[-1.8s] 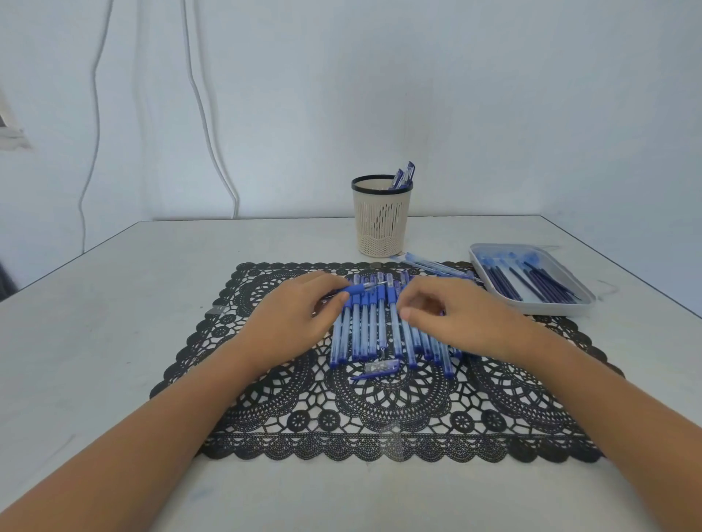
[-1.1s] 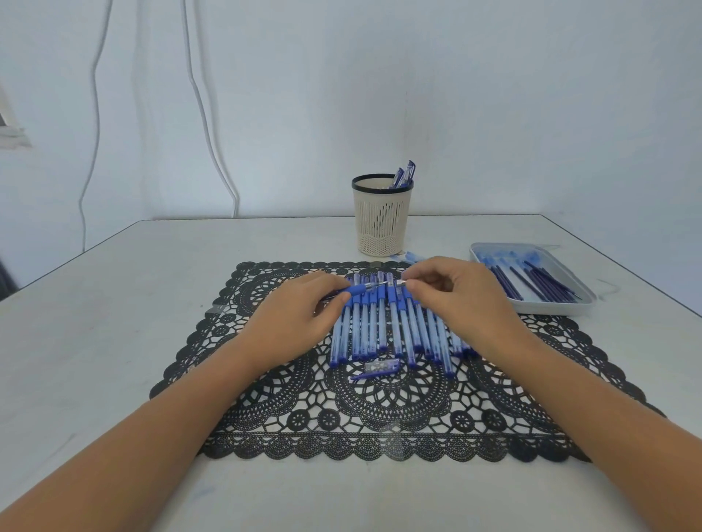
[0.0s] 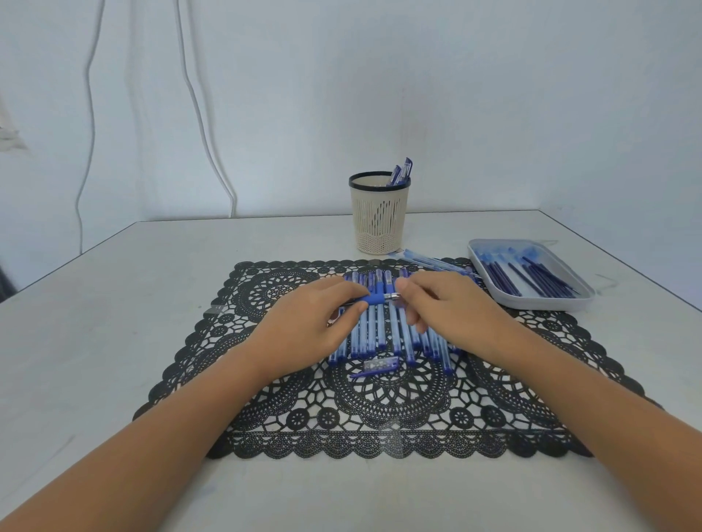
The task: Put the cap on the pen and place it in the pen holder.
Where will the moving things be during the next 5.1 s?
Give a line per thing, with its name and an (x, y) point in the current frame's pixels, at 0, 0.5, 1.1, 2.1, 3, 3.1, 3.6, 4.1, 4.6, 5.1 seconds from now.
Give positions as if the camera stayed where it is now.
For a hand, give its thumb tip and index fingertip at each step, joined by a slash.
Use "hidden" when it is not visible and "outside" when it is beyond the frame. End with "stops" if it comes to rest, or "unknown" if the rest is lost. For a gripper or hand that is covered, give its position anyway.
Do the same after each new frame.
blue pen: (350, 304) (351, 305) (338, 296) (343, 297) (328, 278) (321, 257) (362, 117) (391, 182) stops
clear and blue pen cap: (377, 366) (377, 366) (377, 366) (397, 287) (366, 254) (346, 228) (346, 71) (398, 169) stops
left hand: (369, 303)/(374, 296) (369, 304)/(374, 298) (354, 294)/(353, 287) (360, 296)/(363, 286) (341, 274)/(348, 268) (332, 255)/(332, 248) (359, 102)/(356, 102) (378, 166)/(379, 164) (328, 274)/(328, 278) (341, 302)/(330, 303)
right hand: (390, 280)/(390, 303) (389, 281)/(392, 299) (379, 310)/(383, 307) (394, 289)/(389, 279) (416, 274)/(412, 246) (418, 285)/(417, 260) (420, 289)/(413, 271) stops

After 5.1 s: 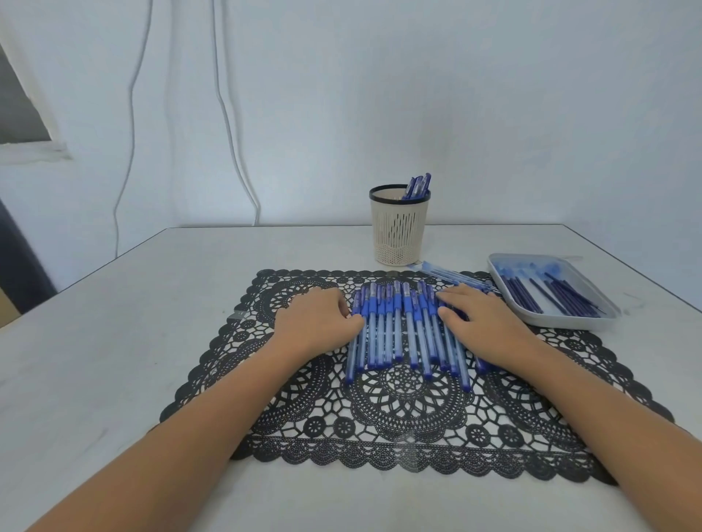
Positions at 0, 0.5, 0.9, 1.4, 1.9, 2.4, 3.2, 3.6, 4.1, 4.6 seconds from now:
blue pen: (354, 335) (350, 340) (335, 301) (367, 326) (367, 329) (368, 333) (365, 327) (345, 309) (351, 311) (365, 320)
clear and blue pen cap: (358, 299) (356, 304) (369, 274) (411, 320) (412, 324) (411, 329) (419, 323) (413, 347) (391, 376) (391, 376)
silver pen tip cone: hidden hidden hidden hidden hidden hidden hidden (386, 297) (392, 301) (407, 313)
left hand: (359, 313)/(348, 313) (359, 318)/(343, 322) (354, 294)/(349, 291) (392, 326)/(395, 313) (395, 329)/(397, 322) (395, 332)/(395, 326) (389, 326)/(391, 318) (360, 308)/(362, 295) (367, 312)/(369, 298) (385, 317)/(389, 309)
right hand: (438, 303)/(432, 285) (438, 303)/(432, 286) (441, 290)/(430, 279) (396, 320)/(388, 308) (393, 326)/(404, 337) (392, 331)/(398, 337) (388, 326)/(389, 324) (380, 352)/(358, 337) (377, 355)/(392, 360) (403, 296)/(416, 326)

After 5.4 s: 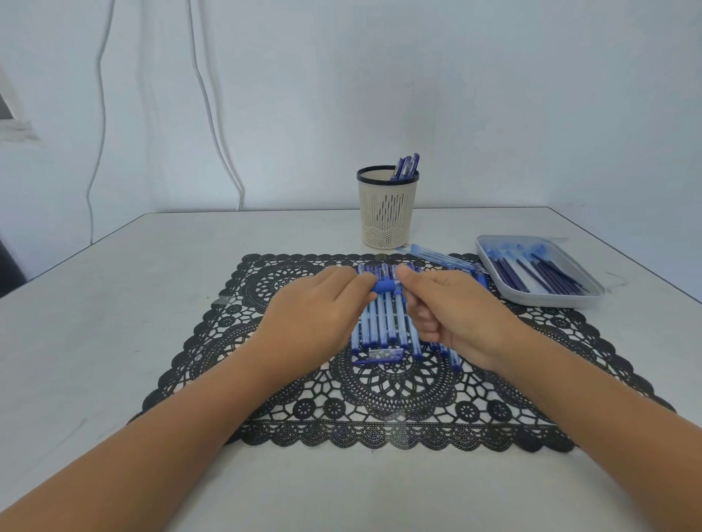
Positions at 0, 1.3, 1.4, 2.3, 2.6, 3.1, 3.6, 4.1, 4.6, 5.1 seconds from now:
blue pen: (358, 292) (352, 300) (352, 301) (332, 294) (333, 297) (337, 298) (330, 295) stops
silver pen tip cone: hidden (395, 292) (395, 294) (386, 338) hidden hidden hidden hidden hidden hidden
empty translucent pen refill: hidden hidden hidden (378, 284) (380, 286) (382, 289) (413, 271) (446, 257) stops
dark blue ink refill: hidden hidden hidden hidden hidden hidden hidden hidden (533, 264) (527, 250)
left hand: (369, 288)/(363, 283) (372, 294)/(375, 292) (373, 297)/(376, 294) (347, 288)/(353, 291) (352, 291)/(357, 289) (354, 293)/(360, 293) (345, 288)/(351, 280) stops
right hand: (394, 265)/(412, 305) (388, 282)/(388, 283) (390, 283)/(389, 287) (384, 333)/(372, 333) (390, 333)/(377, 330) (402, 292)/(399, 287) (460, 249)/(459, 261) (471, 260)/(474, 258) (543, 266)/(544, 269) (551, 263)/(549, 261)

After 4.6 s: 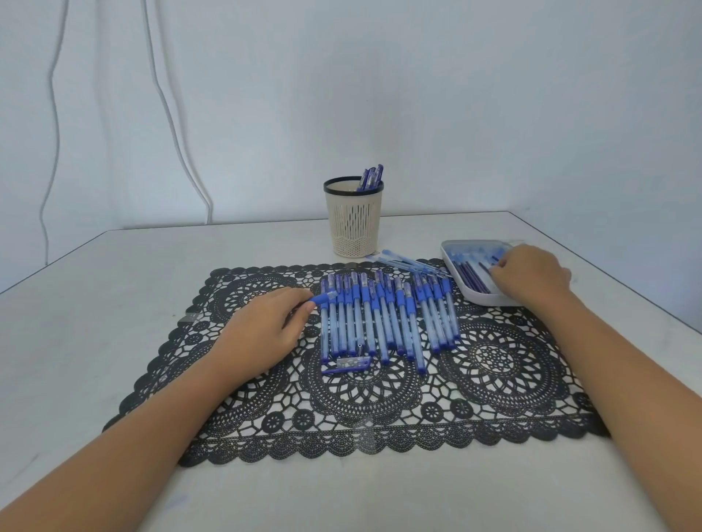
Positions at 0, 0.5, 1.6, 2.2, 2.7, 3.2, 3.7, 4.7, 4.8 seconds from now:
blue pen: (299, 306) (300, 305) (296, 303) (309, 311) (309, 307) (306, 305) (308, 304) (321, 312) (321, 312)
silver pen tip cone: hidden hidden hidden hidden hidden (360, 344) (370, 292) (363, 302) (360, 303)
dark blue ink refill: (494, 267) (488, 253) (377, 286) (358, 300) (350, 296) (347, 291) (348, 292) hidden hidden
left hand: (312, 300)/(317, 288) (315, 299)/(319, 287) (313, 299)/(318, 288) (324, 312)/(330, 298) (326, 306)/(333, 295) (322, 302)/(326, 291) (322, 304)/(328, 291) (339, 312)/(343, 301) (341, 312)/(345, 301)
right hand: (503, 268)/(504, 271) (509, 265)/(508, 263) (399, 281)/(381, 277) (380, 295)/(360, 287) (371, 291)/(364, 290) (355, 346)/(341, 344) (372, 283)/(364, 284) (360, 282)/(365, 313) (355, 296)/(359, 299)

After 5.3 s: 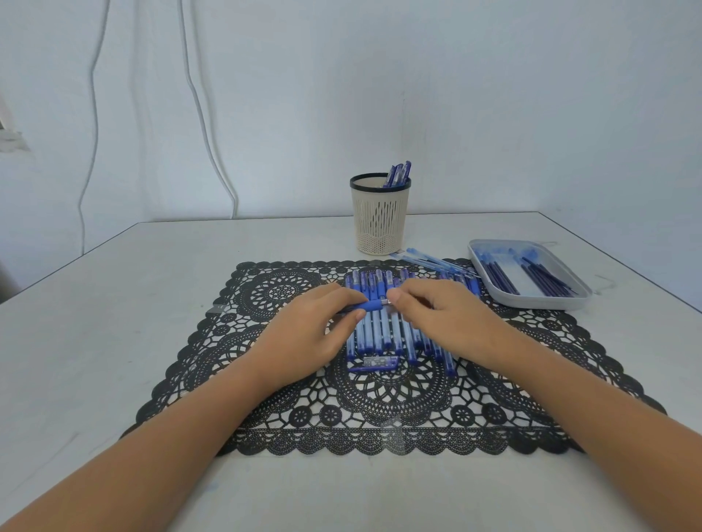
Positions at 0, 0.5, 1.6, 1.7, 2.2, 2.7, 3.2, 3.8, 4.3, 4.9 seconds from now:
blue pen: (349, 309) (348, 310) (334, 303) (334, 302) (346, 311) (342, 316) (317, 248) (378, 155) (398, 183) (398, 183)
clear and blue pen cap: (377, 363) (377, 363) (407, 289) (413, 280) (396, 296) (389, 301) (344, 212) (376, 112) (405, 169) (405, 169)
silver pen tip cone: (387, 302) (389, 302) (376, 291) (376, 291) (384, 302) hidden hidden hidden hidden hidden
left hand: (366, 311)/(371, 300) (367, 307)/(370, 298) (350, 304)/(354, 290) (350, 303)/(354, 291) (367, 309)/(368, 299) (363, 308)/(368, 319) (329, 240)/(331, 229) (372, 140)/(375, 140) (351, 196)/(356, 200) (350, 309)/(340, 308)
right hand: (384, 292)/(386, 309) (385, 301)/(387, 311) (399, 293)/(399, 294) (404, 283)/(400, 284) (386, 299)/(379, 301) (385, 304)/(373, 299) (415, 289)/(410, 268) (415, 288)/(406, 266) (415, 291)/(407, 269) (414, 293)/(408, 272)

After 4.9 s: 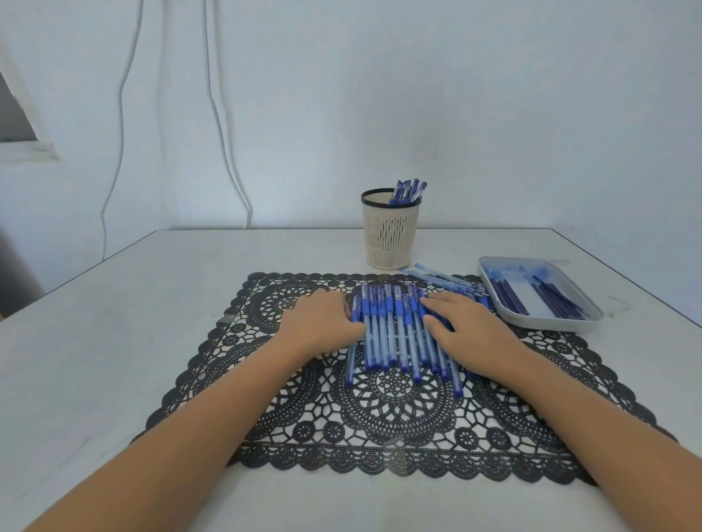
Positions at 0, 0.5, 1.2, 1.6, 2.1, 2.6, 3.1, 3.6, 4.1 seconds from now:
blue pen: (353, 335) (341, 306) (361, 322) (360, 323) (337, 304) (342, 308) (358, 314) stops
clear and blue pen cap: (356, 299) (374, 289) (406, 319) (412, 323) (409, 325) (385, 376) stops
silver pen tip cone: hidden hidden hidden hidden (378, 294) (384, 300) (404, 307) stops
left hand: (357, 324)/(348, 322) (350, 302)/(354, 294) (382, 320)/(385, 310) (381, 319)/(381, 311) (351, 305)/(353, 291) (355, 309)/(358, 297) (373, 316)/(376, 303) (376, 309)/(384, 303) (377, 312)/(384, 303)
right hand: (421, 310)/(416, 288) (424, 294)/(412, 275) (397, 324)/(400, 326) (386, 326)/(388, 327) (393, 324)/(380, 326) (368, 388)/(360, 368) (407, 283)/(407, 324) (398, 311)/(398, 306) (398, 309)/(399, 302)

